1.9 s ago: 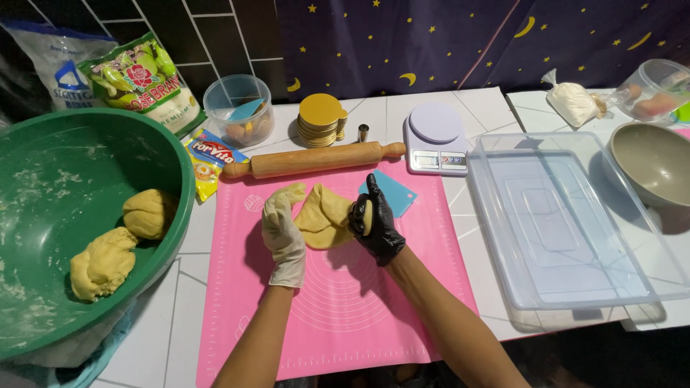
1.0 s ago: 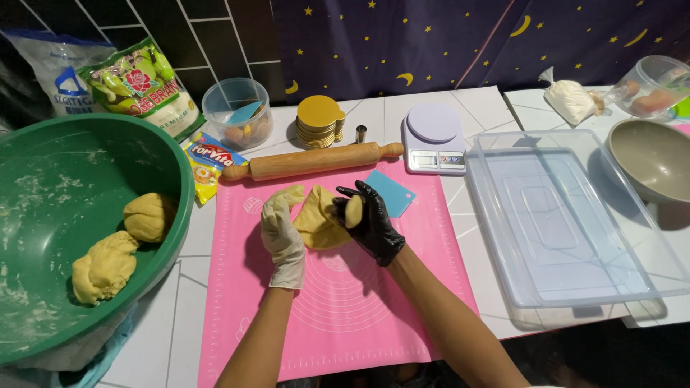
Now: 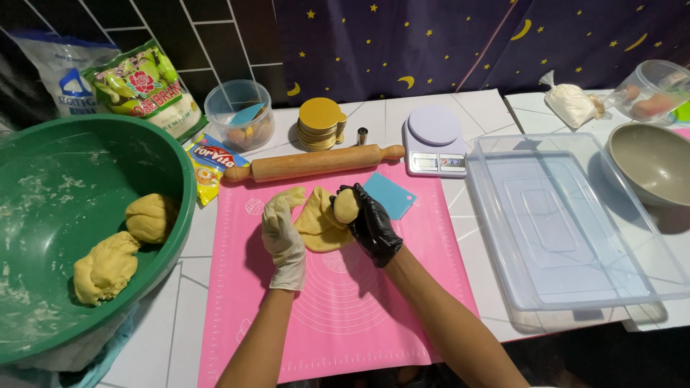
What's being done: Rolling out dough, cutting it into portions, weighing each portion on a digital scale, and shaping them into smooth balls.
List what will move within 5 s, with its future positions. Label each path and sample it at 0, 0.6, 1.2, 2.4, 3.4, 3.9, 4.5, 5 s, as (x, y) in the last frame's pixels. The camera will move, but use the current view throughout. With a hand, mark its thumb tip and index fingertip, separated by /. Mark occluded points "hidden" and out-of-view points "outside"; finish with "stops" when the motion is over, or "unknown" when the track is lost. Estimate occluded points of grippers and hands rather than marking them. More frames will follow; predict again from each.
small yellow dough ball: (346, 206) (351, 217) (363, 219) (343, 205) (352, 206) (358, 211) (370, 222) (353, 204)
right hand: (356, 184)/(349, 188) (357, 190)/(343, 201) (369, 182)/(356, 199) (349, 179)/(339, 196) (349, 180)/(338, 190) (367, 182)/(351, 187) (375, 184)/(365, 207) (356, 188)/(347, 191)

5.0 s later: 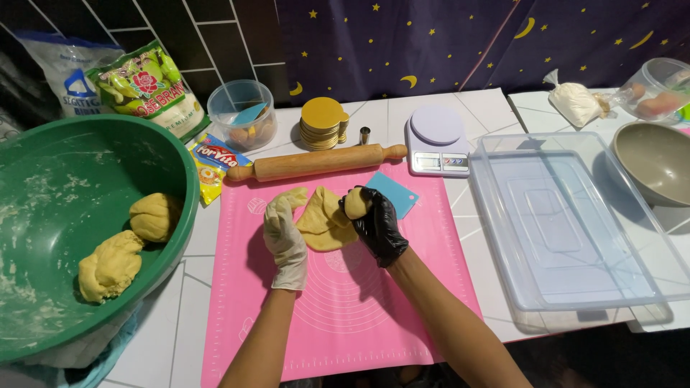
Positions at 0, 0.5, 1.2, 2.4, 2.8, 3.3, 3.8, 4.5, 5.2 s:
small yellow dough ball: (356, 203) (371, 220) (369, 214) (350, 200) (359, 204) (344, 206) (367, 212) (362, 205) (358, 209)
right hand: (359, 187)/(349, 190) (374, 184)/(365, 203) (373, 184)/(359, 200) (353, 185)/(347, 188) (371, 179)/(354, 181) (357, 183)/(348, 198) (371, 181)/(363, 193) (371, 180)/(359, 187) (366, 181)/(357, 196)

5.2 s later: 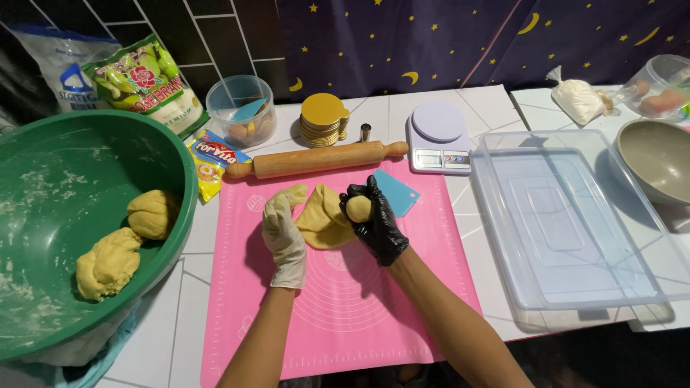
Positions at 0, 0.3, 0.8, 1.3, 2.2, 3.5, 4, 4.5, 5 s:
small yellow dough ball: (359, 208) (350, 205) (368, 213) (355, 203) (370, 214) (345, 206) (372, 217) (330, 221) (370, 242)
left hand: (279, 197)/(296, 199) (278, 197)/(296, 198) (279, 197)/(296, 199) (278, 198)/(297, 199) (279, 197)/(295, 199) (282, 204)/(292, 204) (280, 205)/(292, 204) (259, 203)/(307, 192) (264, 197)/(301, 196)
right hand: (367, 180)/(357, 194) (356, 182)/(349, 195) (368, 179)/(360, 196) (365, 178)/(352, 191) (374, 180)/(365, 199) (340, 209)/(351, 186) (373, 185)/(369, 200) (337, 204)/(326, 184) (367, 231)/(369, 212)

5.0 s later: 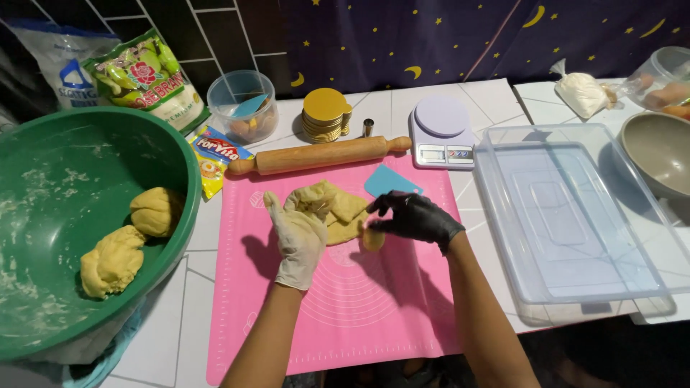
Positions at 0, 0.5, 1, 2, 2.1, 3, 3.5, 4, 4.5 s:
small yellow dough ball: (373, 237) (341, 205) (297, 222) (316, 223) (321, 215) (339, 194) (302, 206) (315, 213) (317, 216)
left hand: (266, 192)/(303, 191) (279, 187)/(320, 184) (257, 194)/(282, 231) (295, 188)/(318, 201) (286, 183)/(313, 186) (315, 199)/(317, 180) (286, 160)/(310, 163) (287, 182)/(326, 172) (289, 183)/(325, 168)
right hand: (370, 226)/(371, 207) (332, 228)/(337, 196) (337, 188)/(335, 184) (347, 194)/(339, 188) (335, 202)/(332, 185) (350, 184)/(343, 180) (310, 232)/(306, 206) (310, 244)/(301, 209) (317, 224)/(317, 193)

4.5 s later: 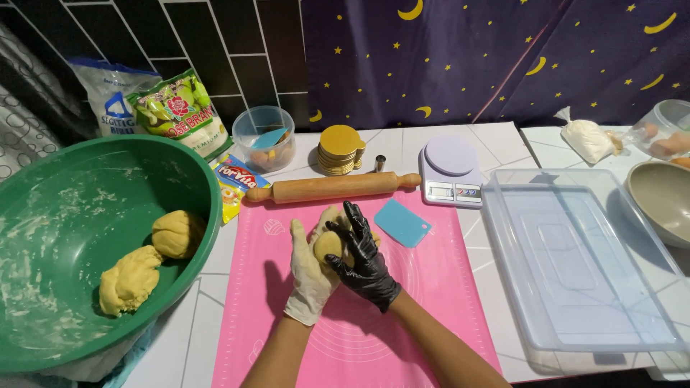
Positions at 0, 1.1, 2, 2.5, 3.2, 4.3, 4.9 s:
small yellow dough ball: (329, 247) (339, 260) (361, 235) (373, 239) (346, 228) stops
left hand: (304, 215)/(338, 202) (314, 240)/(317, 239) (348, 236)/(343, 201) (350, 232)/(346, 214) (345, 228)/(332, 214) (344, 227)/(333, 217) (329, 224)/(320, 217)
right hand: (327, 254)/(330, 225) (351, 238)/(325, 229) (395, 206)/(357, 200) (390, 211)/(370, 204) (351, 229)/(355, 211) (357, 229)/(358, 216) (365, 223)/(366, 212)

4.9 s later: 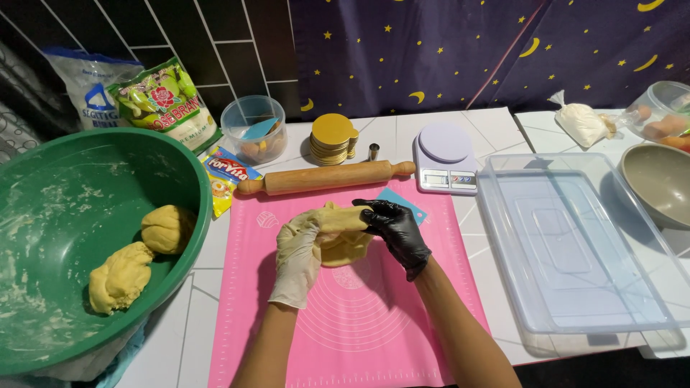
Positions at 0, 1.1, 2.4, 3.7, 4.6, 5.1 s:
small yellow dough ball: (342, 220) (337, 224) (349, 219) (344, 221) (347, 213) (358, 208)
left hand: (323, 215)/(314, 208) (341, 217)/(323, 200) (344, 217)/(326, 198) (336, 212)/(325, 204) (324, 214)/(321, 206) (328, 245)/(318, 233)
right hand: (360, 213)/(361, 201) (349, 218)/(340, 210) (345, 221)/(348, 200) (343, 230)/(348, 204) (355, 211)/(358, 203) (364, 204)/(361, 197)

